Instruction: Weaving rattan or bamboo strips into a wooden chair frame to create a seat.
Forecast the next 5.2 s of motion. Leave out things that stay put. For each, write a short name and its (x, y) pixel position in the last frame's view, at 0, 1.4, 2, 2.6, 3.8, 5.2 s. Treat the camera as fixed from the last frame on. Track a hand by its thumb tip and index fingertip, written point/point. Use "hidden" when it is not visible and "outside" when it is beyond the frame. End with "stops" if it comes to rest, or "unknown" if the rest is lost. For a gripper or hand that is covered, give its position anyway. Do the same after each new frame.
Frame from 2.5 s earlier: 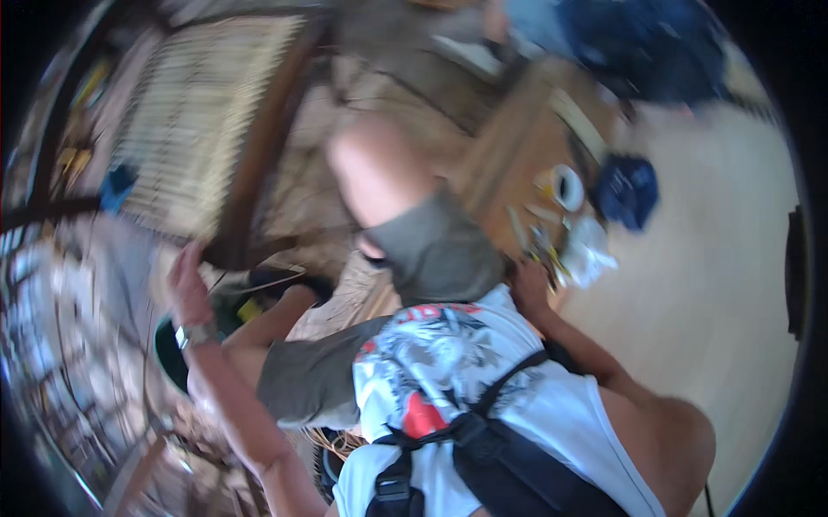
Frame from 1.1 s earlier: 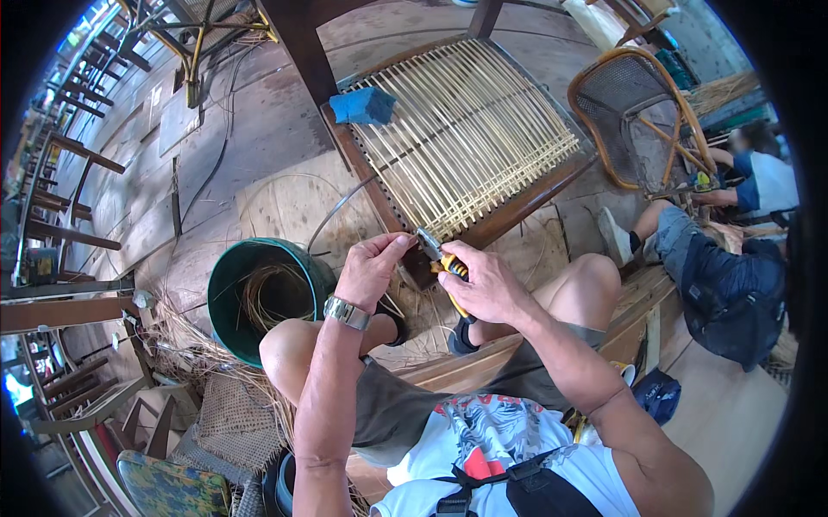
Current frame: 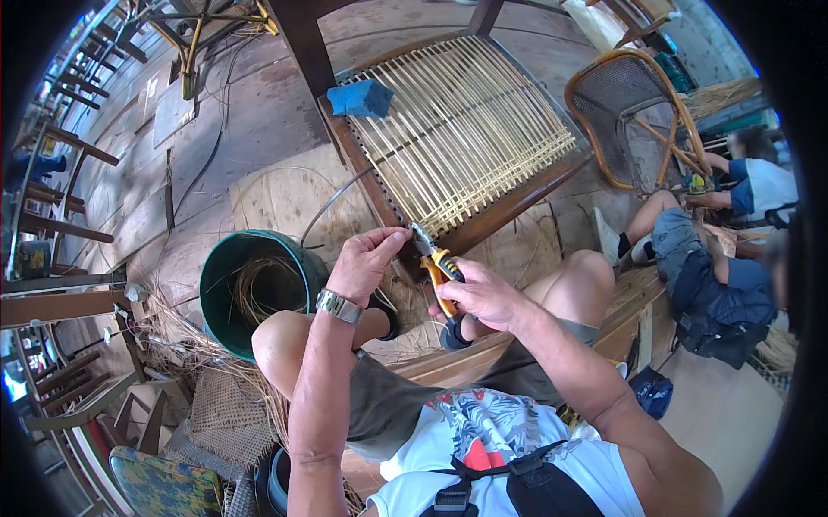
long thin rattan strip: (406, 233) (321, 286) (255, 376) (369, 301) (425, 210) (491, 291)
left hand: (402, 233)/(408, 236) (296, 287)/(294, 304) (114, 479)/(132, 471) (72, 391)/(82, 395) (403, 228)/(390, 220) (487, 295)/(483, 286)
right hand: (437, 287)/(433, 277) (544, 396)/(554, 389) (626, 360)/(627, 281) (677, 185)/(666, 192) (456, 192)/(448, 175) (481, 299)/(473, 296)

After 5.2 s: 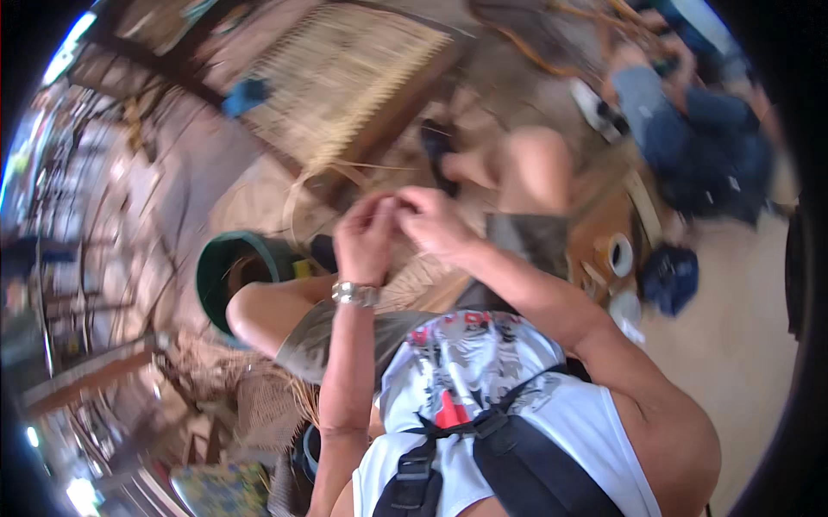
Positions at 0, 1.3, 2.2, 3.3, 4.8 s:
long thin rattan strip: (392, 198) (330, 240) (358, 258) (286, 238) (262, 269)
small yellow-handled cutters: hidden (584, 304) (604, 295) (566, 304) (576, 321)
left hand: (383, 202)/(384, 197) (348, 262)/(352, 255) (369, 278)/(375, 276) (209, 290)/(210, 277) (265, 263)/(266, 260)
right hand: (387, 209)/(380, 210) (544, 296)/(554, 278) (600, 297)/(610, 274) (553, 321)/(570, 307) (604, 244)/(632, 247)

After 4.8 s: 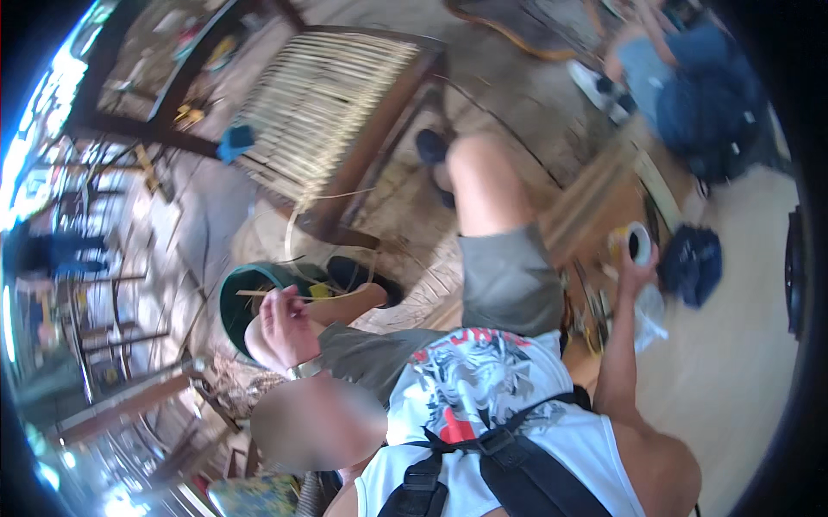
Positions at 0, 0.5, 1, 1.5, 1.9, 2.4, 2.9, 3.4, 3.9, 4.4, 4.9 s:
yellow and white coffee cup: (631, 246) (615, 177) (535, 458) hidden hidden hidden hidden (615, 194) (621, 253) (622, 231) (636, 244)
long thin rattan strip: (278, 295) (272, 297) hidden hidden hidden hidden (271, 310) (285, 258) (287, 288) (264, 298) (284, 291)
left hand: (280, 289)/(281, 286) (284, 298)/(286, 295) (287, 314)/(288, 307) (285, 265)/(288, 259) (279, 251)/(284, 246) (276, 222)/(281, 218) (281, 311)/(285, 307) (275, 265)/(280, 266) (273, 300)/(278, 300) (265, 291)/(270, 284) (273, 287)/(279, 283)
right hand: (627, 242)/(656, 242) (631, 221)/(636, 115) (597, 376)/(459, 142) (601, 495)/(75, 364) unknown

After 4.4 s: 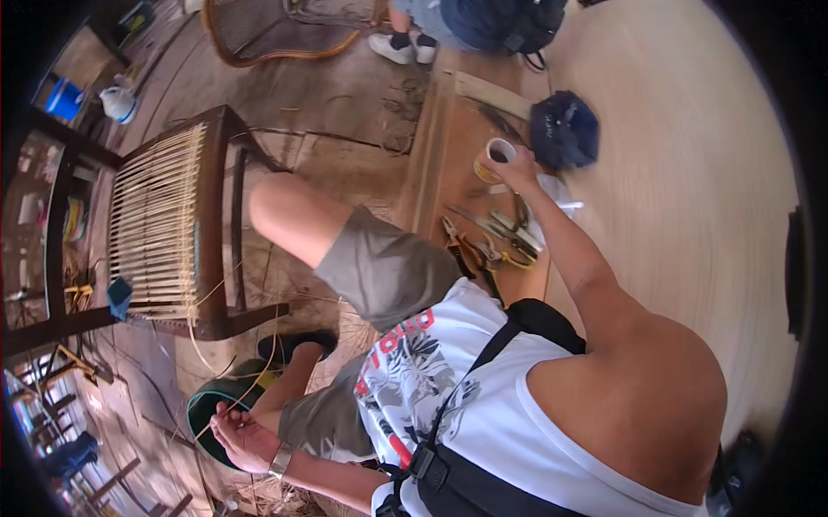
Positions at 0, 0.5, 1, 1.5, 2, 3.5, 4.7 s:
yellow and white coffee cup: (495, 158) (516, 159) (499, 175) (506, 157) (511, 175) stops
long thin rattan strip: (220, 416) (231, 401) (230, 403) (230, 408) (272, 332) (191, 269) (189, 282)
left hand: (216, 410)/(217, 401) (220, 403)/(223, 397) (221, 404)/(225, 397) (228, 405)/(229, 400) (276, 331)/(269, 330) (194, 295)/(206, 302) (184, 303)/(185, 303)
right hand: (494, 161)/(516, 149) (504, 158)/(536, 155) (489, 178)/(517, 165) (492, 169)/(518, 147) (279, 314)/(257, 283) (191, 247)/(193, 243) (196, 257)/(198, 255)

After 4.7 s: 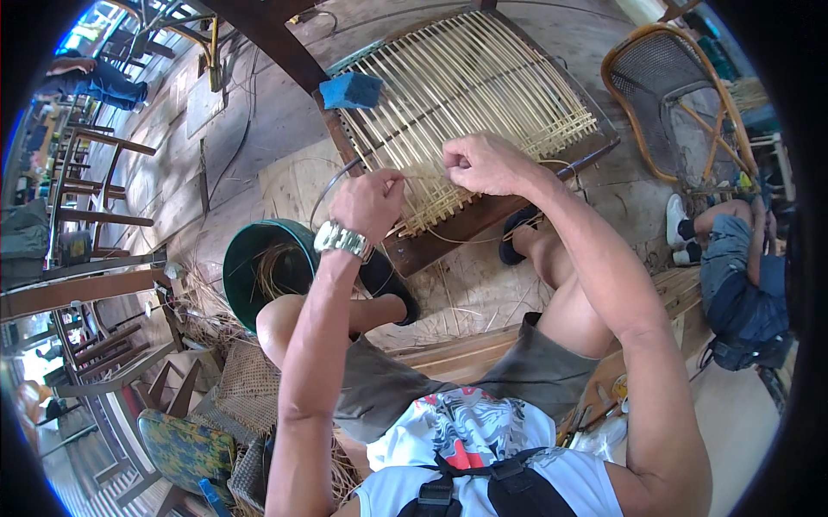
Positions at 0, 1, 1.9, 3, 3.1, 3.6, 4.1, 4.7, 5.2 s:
long thin rattan strip: (424, 174) (425, 189) (411, 192) (405, 189) (406, 189) (403, 191) (407, 189) (392, 201) (378, 218)
left hand: (398, 181)/(393, 176) (406, 199)/(404, 203) (386, 212)/(377, 215) (391, 201)/(386, 209) (390, 202)/(385, 209) (389, 204)/(383, 209) (389, 200)/(375, 207) (390, 206)/(357, 195) (341, 235)/(330, 238)
right hand: (460, 174)/(459, 172) (451, 181)/(457, 181) (435, 190)/(445, 187) (433, 182)/(435, 180) (433, 182)/(435, 181) (437, 179)/(439, 186) (432, 182)/(434, 181) (418, 188)/(420, 179) (431, 180)/(444, 183)

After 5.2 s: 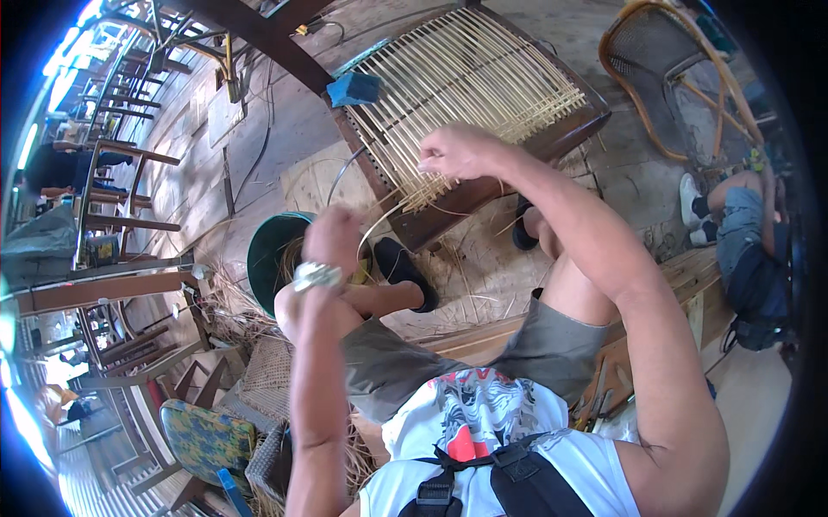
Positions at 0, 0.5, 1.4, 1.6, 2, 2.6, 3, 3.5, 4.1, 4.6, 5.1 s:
green plastic bucket: (287, 258) (287, 258) (287, 258) (287, 258) (299, 261) (293, 260) (272, 289) (270, 288) (270, 289) (247, 307) (252, 305)
long thin rattan strip: (382, 200) (349, 224) (283, 316) (330, 271) (325, 208) (311, 275) (305, 281) (442, 207) (442, 189) (420, 186) (416, 185)
left hand: (349, 219)/(340, 223) (204, 329)/(194, 326) (232, 381)/(225, 385) (268, 365)/(265, 365) (310, 289)/(329, 293) (269, 288)/(280, 292) (238, 302)/(243, 313) (235, 330)/(226, 347) (281, 320)/(290, 316) (257, 275)/(260, 265) (378, 193)/(382, 209)
right hand: (428, 162)/(441, 164) (515, 132)/(524, 140) (529, 113)/(547, 125) (525, 113)/(542, 127) (528, 104)/(544, 122) (535, 114)/(544, 131) (540, 125)/(538, 135) (524, 133)/(530, 140) (524, 145)/(529, 149) (500, 143)/(517, 154) (513, 116)/(529, 131)

